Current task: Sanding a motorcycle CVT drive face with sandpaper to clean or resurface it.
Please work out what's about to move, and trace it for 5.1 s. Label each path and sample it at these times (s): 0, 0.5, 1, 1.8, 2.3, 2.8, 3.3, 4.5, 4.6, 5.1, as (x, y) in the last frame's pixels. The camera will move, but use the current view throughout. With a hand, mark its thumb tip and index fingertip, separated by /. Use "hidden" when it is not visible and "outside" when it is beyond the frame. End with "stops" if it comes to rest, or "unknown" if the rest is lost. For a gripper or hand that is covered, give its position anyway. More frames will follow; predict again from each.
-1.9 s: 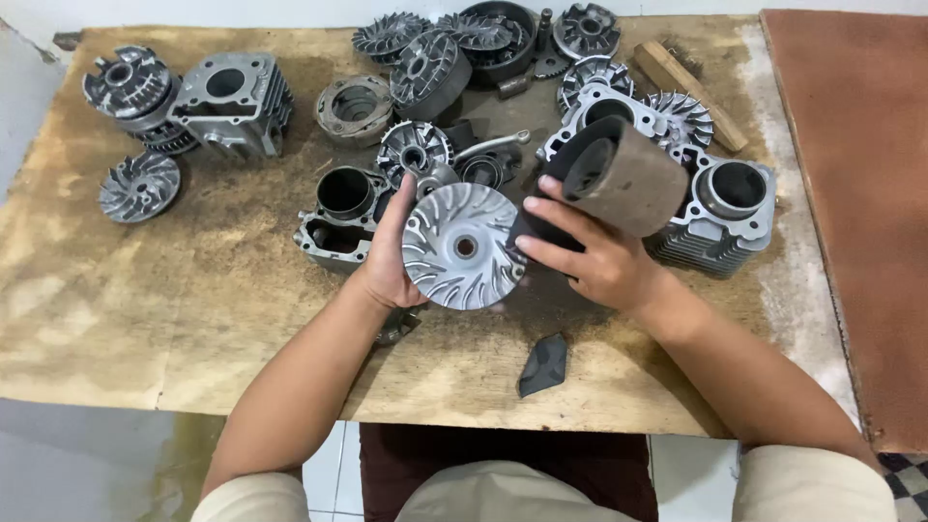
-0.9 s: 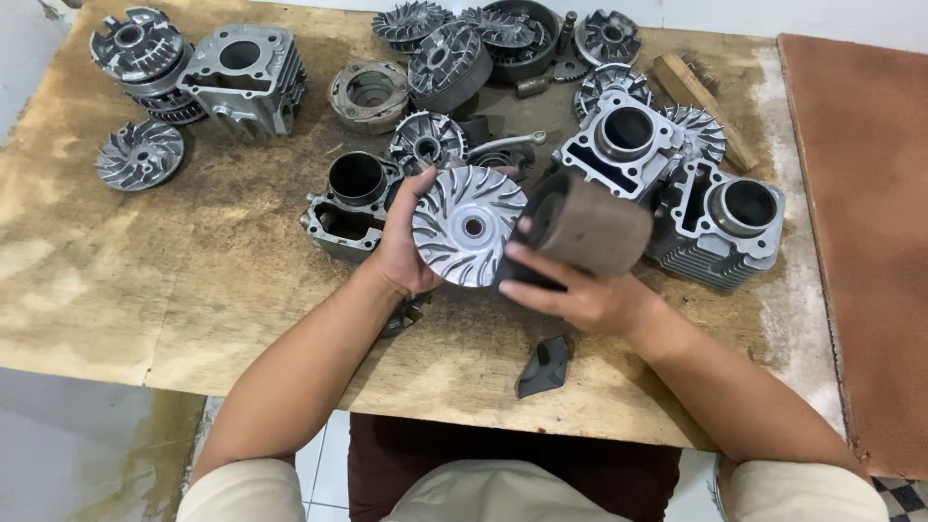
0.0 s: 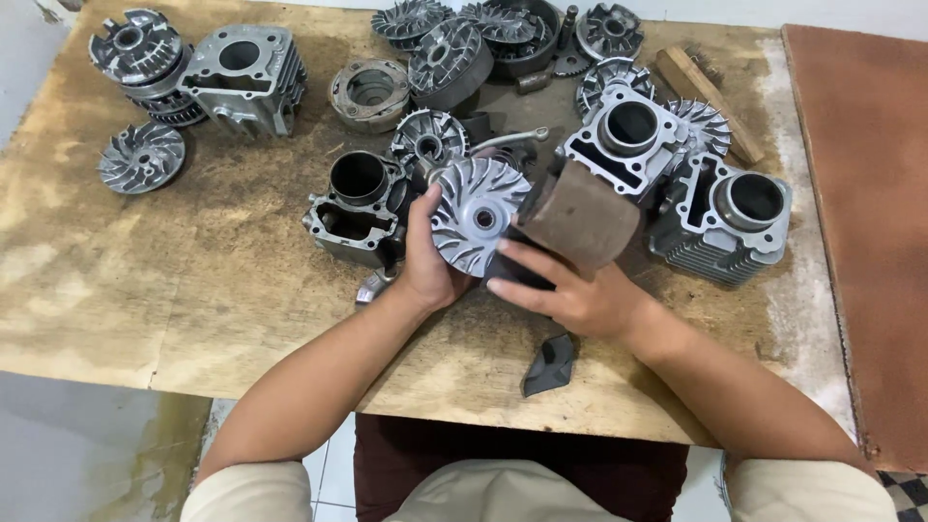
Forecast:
silver finned CVT drive face: (483, 218) (488, 225) (495, 233) (503, 236) (501, 246) (499, 275) (514, 278) (504, 272) (509, 271) (519, 262)
roll of sandpaper: (570, 225) (632, 184) (565, 243) (589, 244) (572, 254) (577, 242) (624, 220) (594, 241) (618, 219) (655, 207)
left hand: (429, 166)/(483, 153) (420, 169)/(488, 154) (441, 176)/(506, 175) (447, 187)/(514, 185) (477, 196)/(536, 219) (495, 204)/(546, 234) (495, 199)/(549, 235) (488, 219)/(540, 237) (487, 217)/(537, 237) (482, 208)/(531, 227)
right hand: (526, 298)/(487, 288) (563, 232)/(538, 212) (530, 350)/(478, 306) (525, 306)/(494, 290) (526, 336)/(486, 313) (524, 327)/(486, 297) (541, 279)/(519, 254) (538, 277)/(504, 272) (536, 270)/(507, 242) (562, 246)/(539, 220)

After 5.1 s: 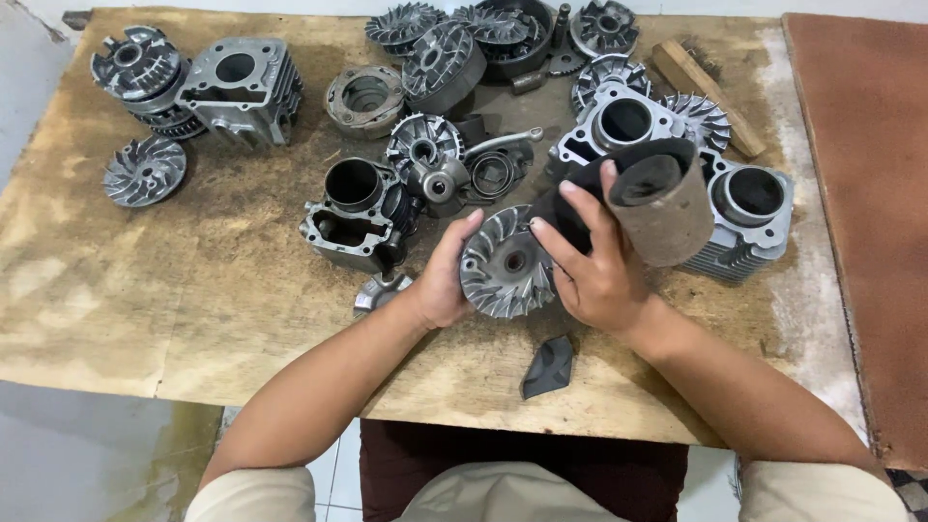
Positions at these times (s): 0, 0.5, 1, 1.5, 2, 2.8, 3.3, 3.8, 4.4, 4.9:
silver finned CVT drive face: (512, 262) (506, 270) (509, 261) (504, 269) (506, 256) (475, 243) (449, 207) (476, 216) (507, 239) (507, 243)
roll of sandpaper: (642, 203) (606, 215) (639, 199) (606, 208) (628, 196) (604, 196) (562, 239) (643, 173) (625, 213) (640, 166)
left hand: (472, 211)/(523, 227) (477, 219)/(526, 232) (469, 213)/(520, 219) (468, 222)/(517, 227) (462, 218)/(510, 222) (428, 185)/(488, 183) (388, 161)/(448, 138) (435, 183)/(479, 169) (527, 308)/(508, 176) (514, 311)/(517, 180)
right hand: (551, 246)/(527, 221) (533, 262)/(499, 236) (552, 241)/(526, 213) (526, 262)/(498, 235) (543, 248)/(512, 224) (549, 253)/(513, 240) (524, 279)/(486, 277) (581, 237)/(556, 201) (556, 261)/(525, 248) (583, 221)/(552, 200)

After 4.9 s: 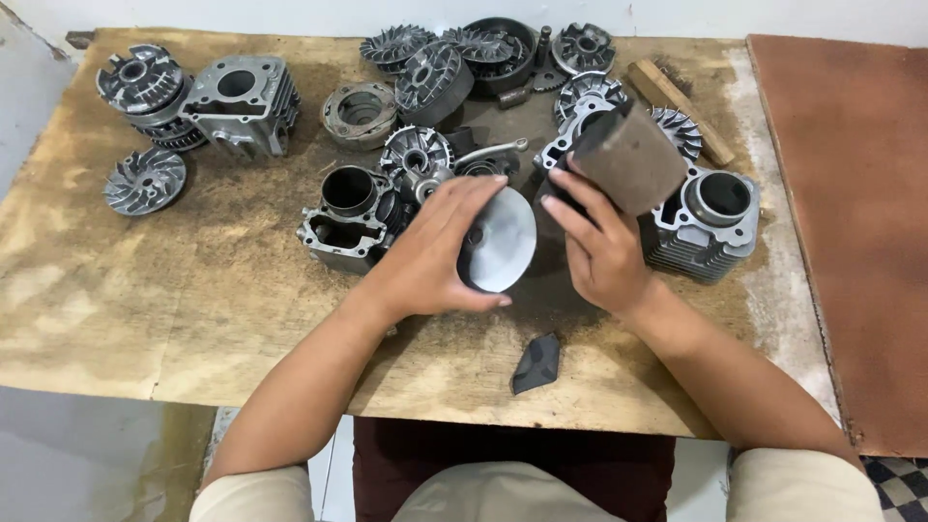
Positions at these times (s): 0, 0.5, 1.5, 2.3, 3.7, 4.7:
silver finned CVT drive face: (497, 239) (515, 232) (466, 203) (475, 253) (484, 279) (467, 233)
roll of sandpaper: (621, 164) (572, 231) (511, 280) (553, 250) (571, 256) (548, 267)
left hand: (505, 306)/(506, 178) (527, 289)/(527, 212) (480, 265)/(417, 126) (418, 215)/(499, 205) (459, 258)/(518, 246) (389, 201)/(455, 196)
right hand: (569, 217)/(540, 197) (560, 233)/(545, 196) (544, 219)/(519, 211) (506, 310)/(471, 294) (521, 296)/(489, 274) (495, 306)/(468, 292)

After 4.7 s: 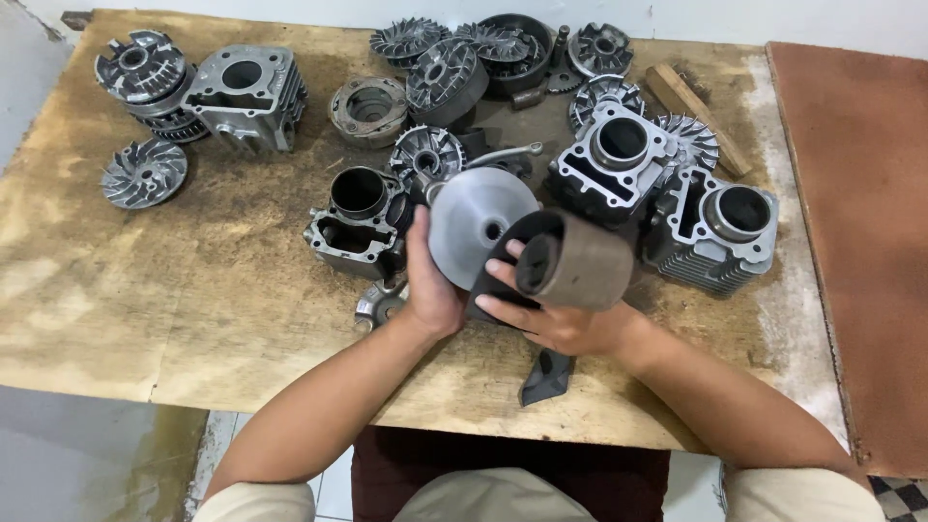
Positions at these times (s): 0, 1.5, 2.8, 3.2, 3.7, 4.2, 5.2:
silver finned CVT drive face: (486, 229) (473, 279) (220, 237) (137, 164) (128, 147) (133, 151) (120, 158)
roll of sandpaper: (560, 265) (490, 197) stops
left hand: (408, 193)/(473, 190) (482, 360)/(456, 254) (234, 299)/(144, 223) (156, 219)/(60, 150) (138, 194)/(70, 142) (140, 196)/(60, 134) (336, 321)/(327, 256)
right hand: (509, 304)/(483, 289) (528, 284)/(524, 236) (283, 255)/(271, 195) (196, 165)/(191, 126) (168, 140)/(163, 119) (180, 143)/(179, 127) (511, 264)/(501, 255)

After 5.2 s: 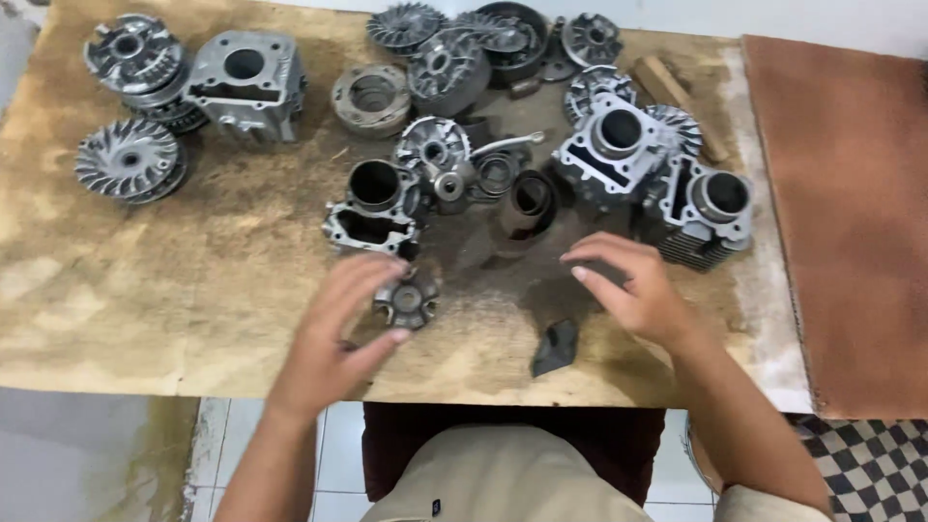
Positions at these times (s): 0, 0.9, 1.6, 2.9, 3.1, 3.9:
dull gray finned CVT drive face: (673, 130) (673, 130) (673, 130) (638, 136) (643, 135) (703, 91)
left hand: (413, 335)/(405, 271) (500, 313)/(505, 286) (600, 189)/(604, 152) (666, 83)/(637, 92) (664, 85)/(647, 93) (699, 30)/(697, 1)
right hand: (575, 271)/(563, 263) (550, 304)/(545, 301) (721, 167)/(718, 149) (660, 150)/(665, 131) (664, 146)/(673, 126) (751, 113)/(756, 82)

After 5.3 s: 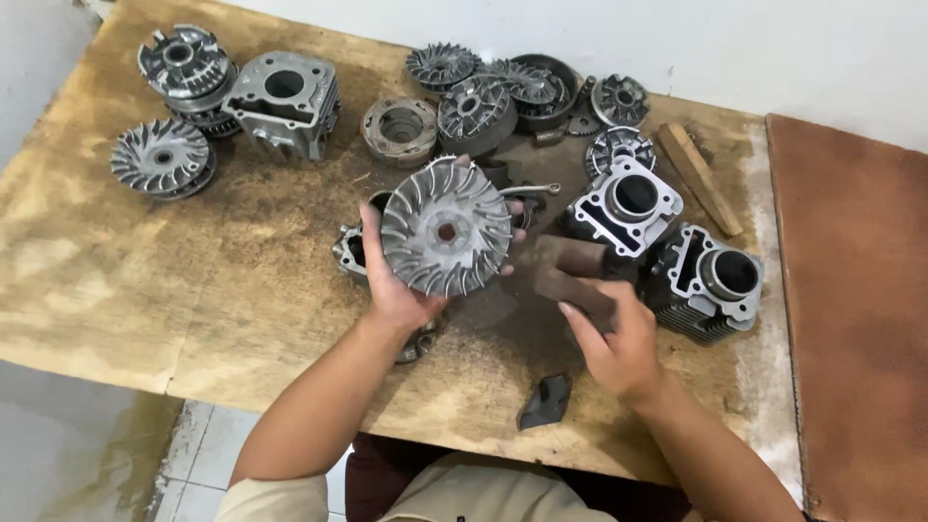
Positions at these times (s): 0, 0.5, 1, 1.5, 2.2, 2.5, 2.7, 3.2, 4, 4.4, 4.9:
roll of sandpaper: (571, 273) (628, 252) (628, 246) (613, 259) (614, 266) (624, 250) (643, 252) (618, 265) (608, 262) (586, 277) (627, 247)
dull gray finned CVT drive face: (447, 231) (491, 262) (514, 277) (514, 275) (499, 268) (481, 244) (483, 256) (489, 275) (498, 280) stops
left hand: (380, 200)/(459, 172) (434, 260)/(473, 220) (469, 315)/(534, 229) (464, 307)/(525, 219) (453, 289)/(514, 208) (407, 225)/(496, 181) (417, 224)/(477, 197) (431, 233)/(473, 223) (454, 216)/(511, 223) (474, 229)/(516, 242) (475, 220)/(517, 239)
right hand: (566, 312)/(580, 296) (558, 295)/(537, 277) (569, 290)/(542, 271) (565, 300)/(545, 282) (564, 304)/(547, 286) (564, 308)/(542, 293) (567, 327)/(535, 309) (546, 326)/(524, 317) (556, 338)/(532, 332) (548, 338)/(523, 332) (569, 337)/(541, 331)

